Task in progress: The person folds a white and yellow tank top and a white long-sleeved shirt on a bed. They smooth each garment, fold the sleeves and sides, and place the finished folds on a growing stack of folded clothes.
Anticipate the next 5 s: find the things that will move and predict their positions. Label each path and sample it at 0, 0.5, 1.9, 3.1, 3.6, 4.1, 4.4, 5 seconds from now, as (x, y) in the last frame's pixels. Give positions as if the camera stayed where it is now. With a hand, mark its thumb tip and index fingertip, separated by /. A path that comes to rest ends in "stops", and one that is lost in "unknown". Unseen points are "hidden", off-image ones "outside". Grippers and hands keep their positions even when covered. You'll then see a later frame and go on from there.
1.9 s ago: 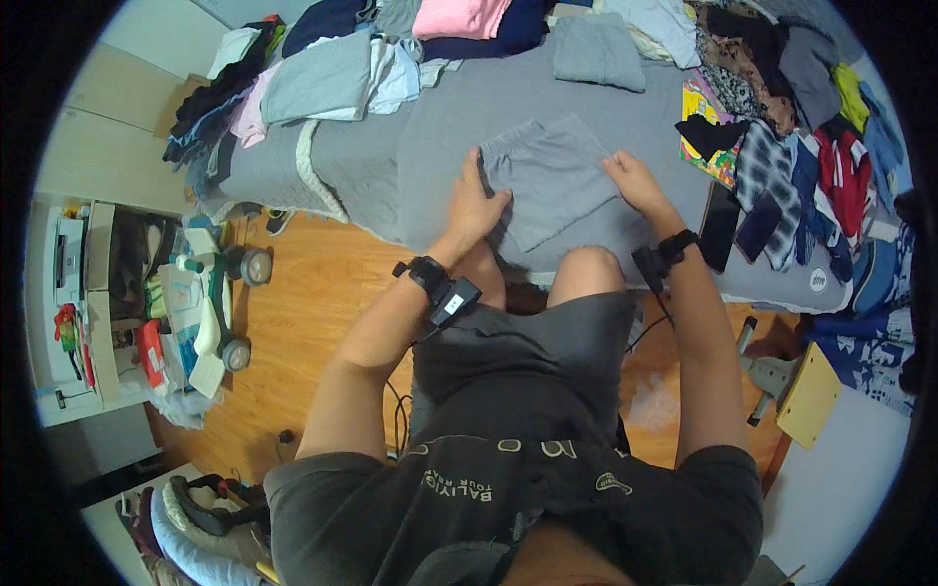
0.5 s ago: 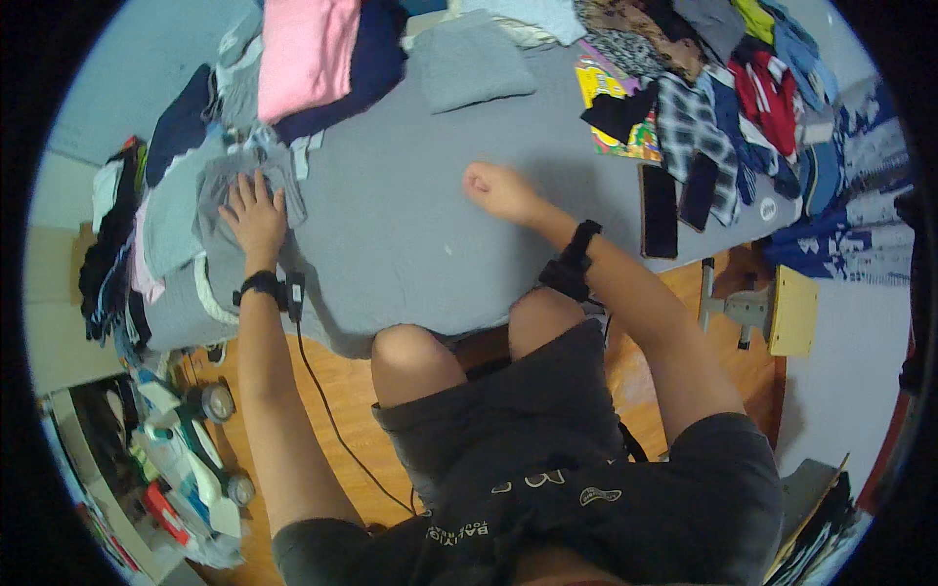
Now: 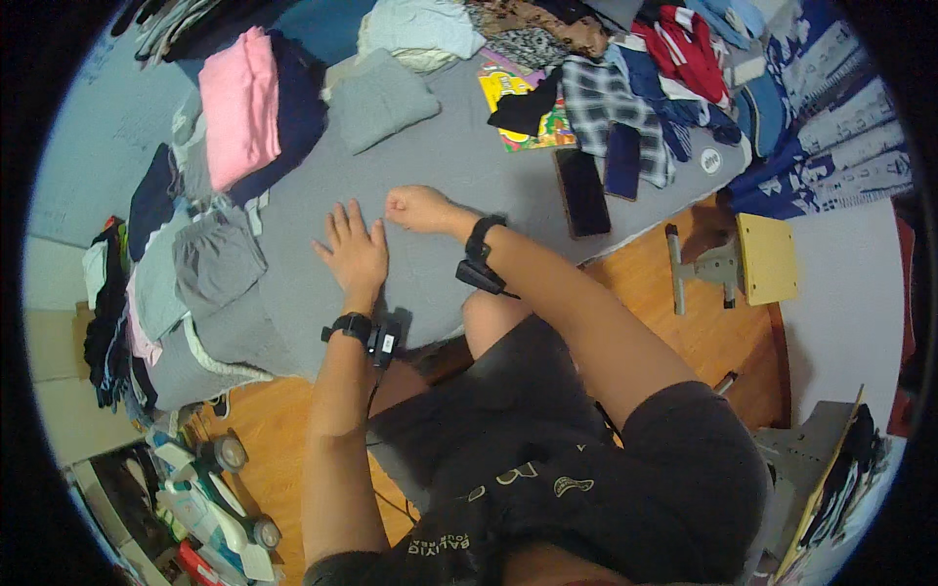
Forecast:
white and yellow polo shirt: (419, 29) (419, 29) (401, 180) (306, 366) (362, 311) (383, 253) (387, 260) (382, 265)
left hand: (375, 224)/(349, 204) (376, 232)/(350, 209) (375, 258)/(361, 229) (123, 478)/(117, 463) (162, 360)/(166, 353) (250, 227)/(230, 216) (286, 311)/(266, 311) (307, 353)/(313, 360)
right hand: (388, 214)/(393, 213) (448, 74)/(454, 76) (406, 93)/(399, 77) (609, 109)/(588, 81) (512, 63)/(501, 71) (437, 64)/(455, 69) (491, 160)/(504, 143) (504, 237)/(506, 222)

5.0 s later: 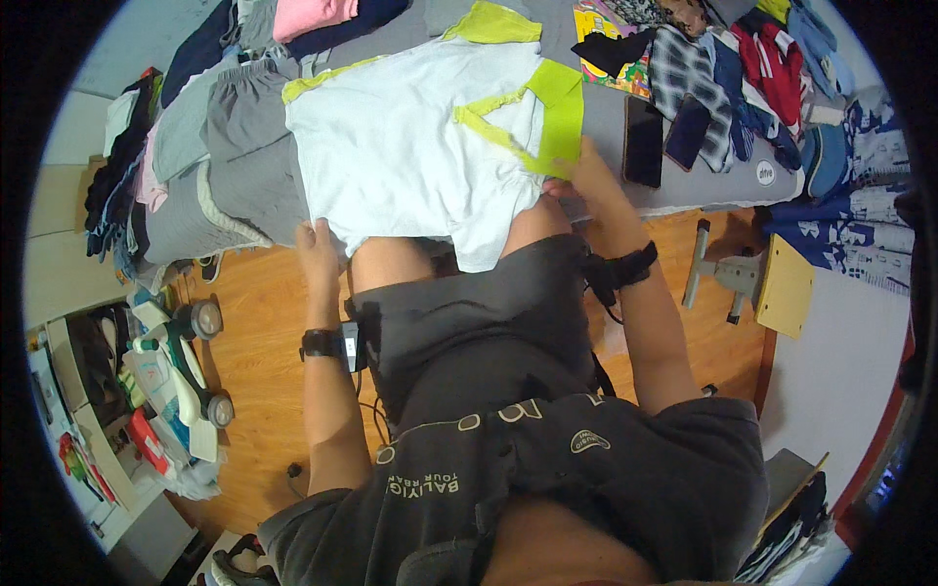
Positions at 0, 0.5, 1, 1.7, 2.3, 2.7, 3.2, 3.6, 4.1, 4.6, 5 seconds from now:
white and yellow polo shirt: (425, 146) (432, 156) (432, 156) (426, 177) (450, 163) (444, 181) (430, 223) (413, 268) (441, 252) (428, 246) (415, 257)
left hand: (318, 218)/(321, 227) (313, 238)/(314, 245) (311, 242)/(316, 237) (343, 221)/(338, 203) (406, 188)/(419, 180) (426, 173)/(428, 146) (410, 200)/(409, 161) (419, 228)/(422, 188) (434, 239)/(435, 206) (255, 247)/(294, 203) (286, 233)/(316, 199)
right hand: (555, 157)/(559, 146) (615, 132)/(600, 136) (548, 187)/(574, 172) (495, 166)/(498, 151) (392, 166)/(386, 165) (434, 258)/(416, 199) (427, 213)/(401, 195) (413, 291)/(387, 267) (454, 160)/(405, 190) (495, 134)/(494, 126) (438, 220)/(442, 202)

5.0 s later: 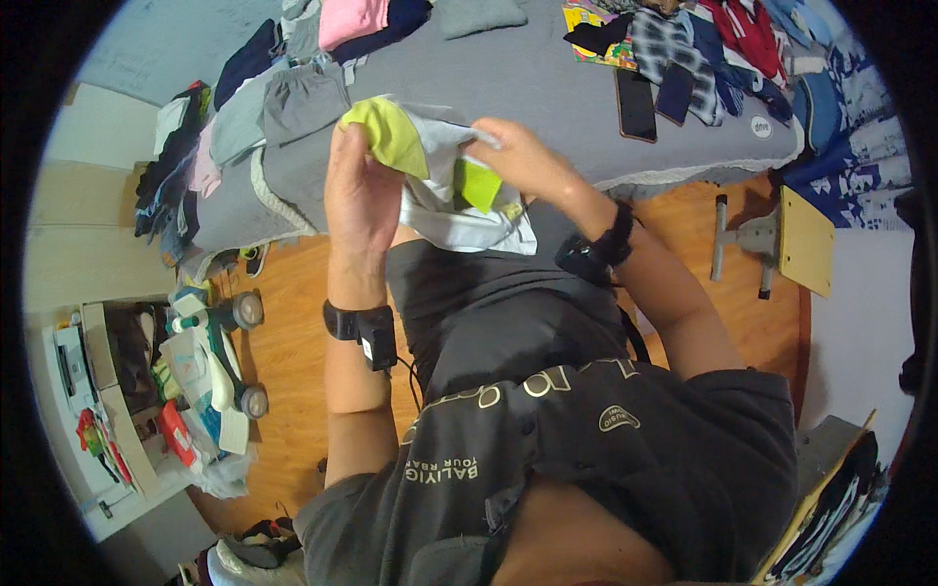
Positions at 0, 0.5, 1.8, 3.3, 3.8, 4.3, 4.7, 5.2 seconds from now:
white and yellow polo shirt: (440, 173) (452, 159) (436, 197) (438, 179) (464, 146) (441, 199) (461, 136) (418, 120)
left hand: (343, 133)/(366, 113) (311, 131)/(296, 114) (354, 95)/(405, 93) (364, 97)/(404, 83) (398, 122)/(380, 106) (390, 135)/(427, 112) (384, 171)/(390, 129) (240, 144)/(216, 138)
right hand: (459, 153)/(463, 146) (490, 105)/(476, 118) (452, 143)/(418, 97) (430, 92)/(425, 125) (463, 50)/(441, 64) (383, 172)/(389, 191) (507, 30)/(520, 34) outside

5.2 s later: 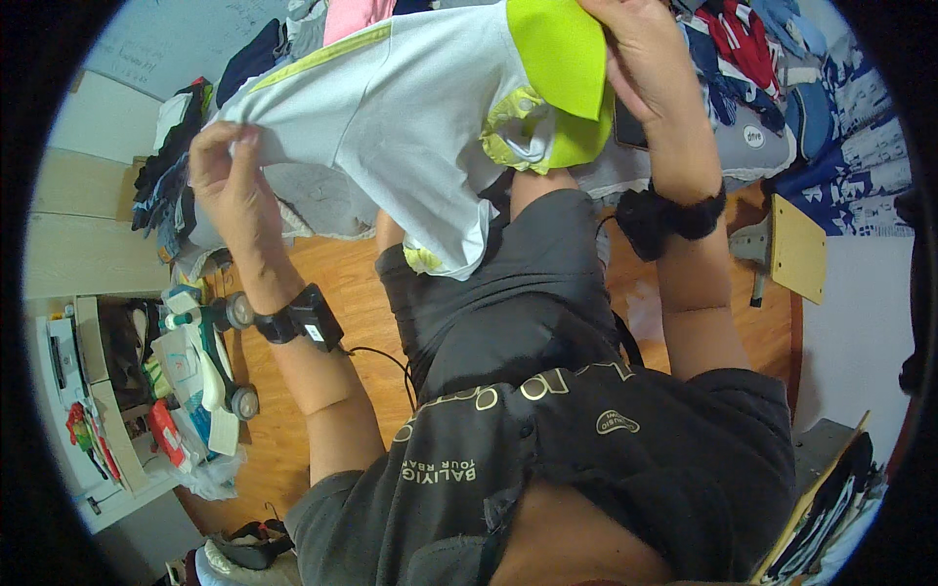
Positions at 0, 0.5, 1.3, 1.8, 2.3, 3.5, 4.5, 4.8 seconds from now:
white and yellow polo shirt: (425, 117) (438, 105) (473, 116) (486, 120) (477, 106) (458, 120) (452, 97) (453, 86)
left hand: (249, 133)/(226, 127) outside (427, 169)/(408, 154) (408, 156)/(412, 154) (370, 140)/(410, 136) (349, 139)/(355, 143) (399, 175)/(401, 177) (390, 160)/(396, 162)
right hand: outside outside (564, 124)/(565, 107) (529, 109)/(520, 92) (418, 178)/(413, 175) outside (590, 114)/(601, 118) (580, 121)/(586, 125)

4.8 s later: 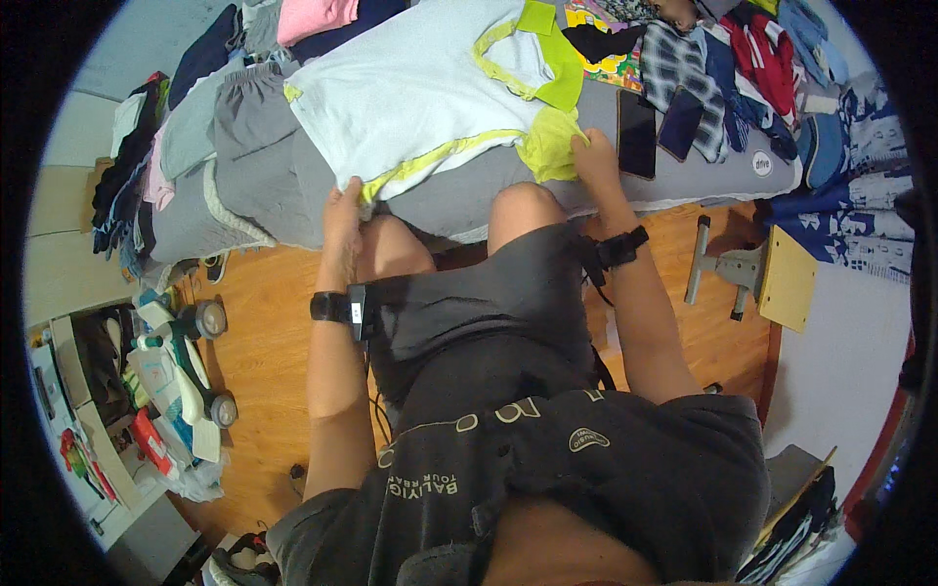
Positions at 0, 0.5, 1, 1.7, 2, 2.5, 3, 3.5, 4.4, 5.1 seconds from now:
white and yellow polo shirt: (428, 88) (426, 101) (426, 103) (424, 116) (420, 110) stops
left hand: (354, 177)/(361, 178) (334, 202)/(334, 205) (329, 210)/(327, 211) (330, 234)/(337, 240) (350, 223)/(354, 228) (354, 222)/(352, 229) (355, 221)/(350, 227) (352, 220)/(348, 228) (350, 220)/(347, 229) (326, 232)/(332, 234)
right hand: (575, 134)/(581, 136) (580, 147)/(578, 152) (565, 164)/(565, 161) (578, 173)/(580, 170) (569, 179)/(568, 176) (584, 168)/(581, 170) (570, 178)/(572, 176) (574, 178)/(573, 176) (574, 177)/(573, 179) (586, 172)/(585, 182)

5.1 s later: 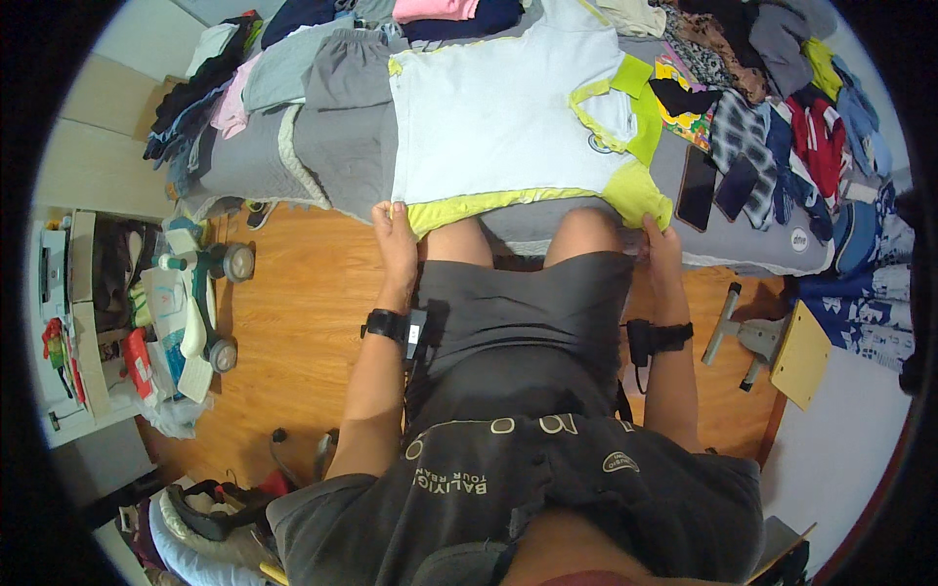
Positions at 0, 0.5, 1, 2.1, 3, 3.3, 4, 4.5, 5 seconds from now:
white and yellow polo shirt: (507, 117) (507, 172) (500, 168) (500, 168) (504, 152) (502, 159) (499, 159) (504, 166) (509, 158)
left hand: (397, 204)/(400, 207) (386, 242)/(389, 247) (392, 133)/(387, 123) (449, 122)/(452, 92) (405, 239)/(383, 225) (401, 248)/(396, 223) (395, 246)/(391, 248) (396, 258)/(398, 250) (433, 254)/(438, 250)
right hand: (647, 212)/(643, 222) (633, 289)/(637, 299) (631, 102)/(634, 106) (533, 87)/(530, 65) (603, 213)/(611, 181) (635, 186)/(634, 174) (614, 232)/(622, 238) (645, 260)/(645, 253) (654, 245)/(661, 223)

